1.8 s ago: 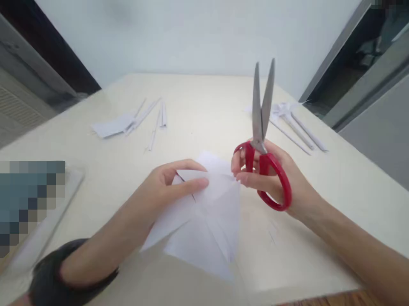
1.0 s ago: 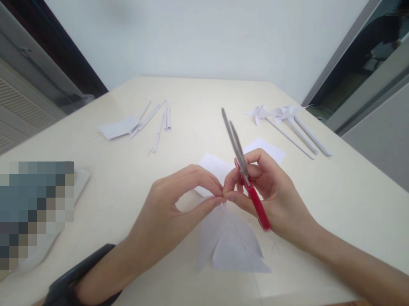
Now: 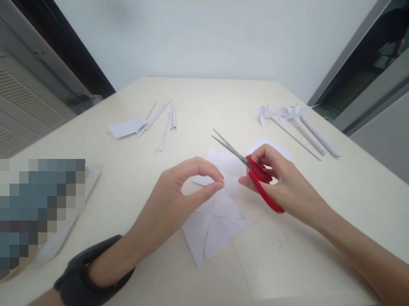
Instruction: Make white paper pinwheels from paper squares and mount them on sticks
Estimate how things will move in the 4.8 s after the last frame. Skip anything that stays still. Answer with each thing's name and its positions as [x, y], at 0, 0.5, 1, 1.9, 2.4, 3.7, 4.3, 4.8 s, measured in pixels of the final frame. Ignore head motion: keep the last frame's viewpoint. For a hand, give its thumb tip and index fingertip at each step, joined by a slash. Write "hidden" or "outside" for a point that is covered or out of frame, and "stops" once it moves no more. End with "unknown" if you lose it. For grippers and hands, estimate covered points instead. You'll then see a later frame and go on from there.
red-handled scissors: [251, 167] [251, 167] [249, 166] [234, 180] [248, 176] [244, 178] [253, 164] [234, 179]
slit white paper square (pinwheel head): [213, 216] [214, 230] [216, 227] [211, 217] [210, 218] [221, 213] [195, 213] [191, 213]
left hand: [220, 184]/[222, 187] [237, 216]/[245, 220] [230, 202]/[238, 208] [213, 178]/[218, 180] [215, 177]/[216, 182] [225, 197]/[235, 197] [221, 181]/[221, 184] [216, 173]/[216, 175]
right hand: [244, 182]/[257, 170] [249, 180]/[252, 172] [246, 178]/[255, 170] [234, 196]/[242, 181] [235, 189]/[250, 184] [236, 197]/[244, 186] [244, 170]/[255, 172] [232, 202]/[241, 181]

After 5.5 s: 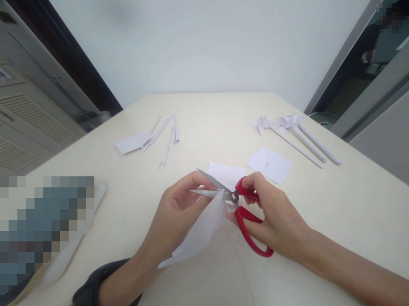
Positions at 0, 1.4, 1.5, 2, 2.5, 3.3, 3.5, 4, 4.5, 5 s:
red-handled scissors: [235, 198] [264, 192] stops
slit white paper square (pinwheel head): [199, 229] [221, 217] [221, 216] [230, 211] [228, 207] [225, 207] [224, 206] [225, 203] [227, 209] [230, 207]
left hand: [225, 193]/[220, 194] [217, 183]/[210, 188] [215, 182]/[208, 188] [228, 211]/[231, 199] [223, 206]/[228, 193] [224, 197]/[227, 193] [225, 203]/[227, 197] [230, 203]/[227, 200] [238, 203]/[230, 204] [231, 211]/[233, 200]
right hand: [235, 217]/[243, 197] [242, 203]/[253, 209] [244, 204]/[255, 207] [246, 189]/[253, 192] [254, 181]/[249, 189] [251, 194]/[246, 201] [246, 198]/[240, 206] [241, 200]/[236, 203] [235, 203]/[236, 200] [238, 198]/[241, 201]

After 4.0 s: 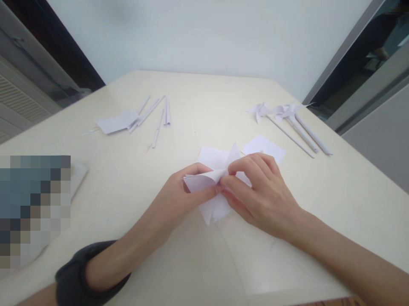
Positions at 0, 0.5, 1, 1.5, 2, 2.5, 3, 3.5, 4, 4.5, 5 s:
slit white paper square (pinwheel head): [216, 187] [218, 193] [221, 191] [223, 194] [222, 191] [213, 181] [208, 173] [204, 172] [207, 173] [216, 182] [221, 184]
left hand: [221, 187]/[218, 184] [229, 186]/[221, 188] [222, 195]/[225, 184] [228, 193]/[222, 192] [229, 190]/[227, 188] [211, 179]/[214, 180] [205, 174]/[205, 176] [204, 168]/[206, 177] [206, 171]/[206, 181] [214, 183]/[212, 193] [218, 189]/[219, 190]
right hand: [232, 185]/[227, 187] [226, 187]/[227, 184] [230, 182]/[232, 185] [231, 181]/[234, 182] [232, 181]/[235, 182] [227, 193]/[230, 181] [209, 215]/[218, 201] [223, 192]/[224, 198] [223, 199]/[227, 206] [235, 190]/[237, 192] [231, 185]/[234, 176]

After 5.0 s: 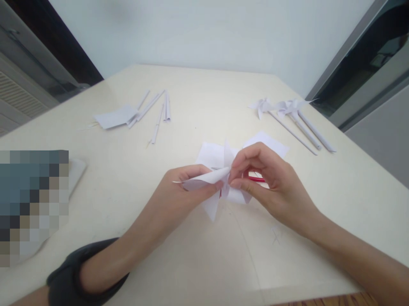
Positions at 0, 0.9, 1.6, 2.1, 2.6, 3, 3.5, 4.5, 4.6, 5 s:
slit white paper square (pinwheel head): [222, 180] [221, 186] [227, 186] [223, 184] [223, 190] [221, 190] [215, 177] [220, 180] stops
left hand: [219, 185]/[220, 187] [224, 190]/[224, 189] [225, 188]/[227, 187] [223, 190]/[224, 177] [228, 189]/[223, 194] [230, 189]/[229, 192] [210, 184]/[215, 181] [221, 183]/[219, 189] [220, 184]/[218, 189] [215, 188]/[223, 189]
right hand: [233, 182]/[236, 172] [229, 186]/[237, 170] [226, 185]/[237, 167] [242, 167]/[241, 158] [242, 179]/[237, 187] [242, 181]/[236, 194] [231, 233]/[234, 210] [230, 184]/[233, 189] stops

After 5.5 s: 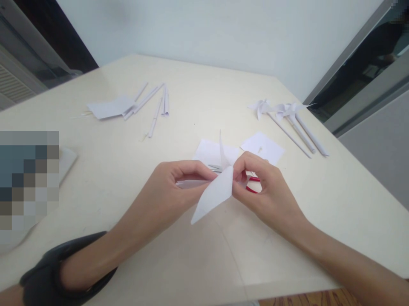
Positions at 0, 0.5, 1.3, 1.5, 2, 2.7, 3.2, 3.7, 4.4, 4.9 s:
slit white paper square (pinwheel head): [220, 183] [218, 182] [222, 173] [222, 183] [221, 189] [221, 189] [220, 183] [220, 174] [215, 169] [212, 170]
left hand: [216, 192]/[223, 183] [215, 195]/[220, 189] [216, 179]/[218, 181] [224, 185]/[222, 191] [227, 191]/[222, 197] [219, 189]/[216, 192] [210, 190]/[219, 173] [214, 178]/[211, 177] [208, 173]/[207, 173] [209, 173]/[209, 170]
right hand: [233, 182]/[238, 188] [231, 182]/[237, 185] [248, 163]/[245, 153] [240, 180]/[240, 183] [235, 180]/[232, 186] [237, 174]/[235, 179] [241, 160]/[237, 158] [243, 169]/[242, 163] [247, 182]/[243, 185] [250, 170]/[248, 174]

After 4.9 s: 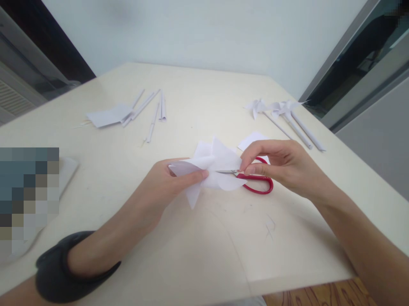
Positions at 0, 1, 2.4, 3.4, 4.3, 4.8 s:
slit white paper square (pinwheel head): [209, 171] [212, 185] [221, 189] [220, 179] [226, 171] [226, 169]
left hand: [206, 174]/[206, 171] [221, 184]/[218, 191] [227, 194]/[230, 188] [219, 182]/[220, 178] [202, 161]/[204, 159] [197, 155]/[201, 165]
right hand: [245, 169]/[243, 172] [230, 180]/[221, 187] [226, 191]/[224, 149] [222, 180]/[216, 180] [229, 167]/[232, 177] [230, 171]/[231, 177]

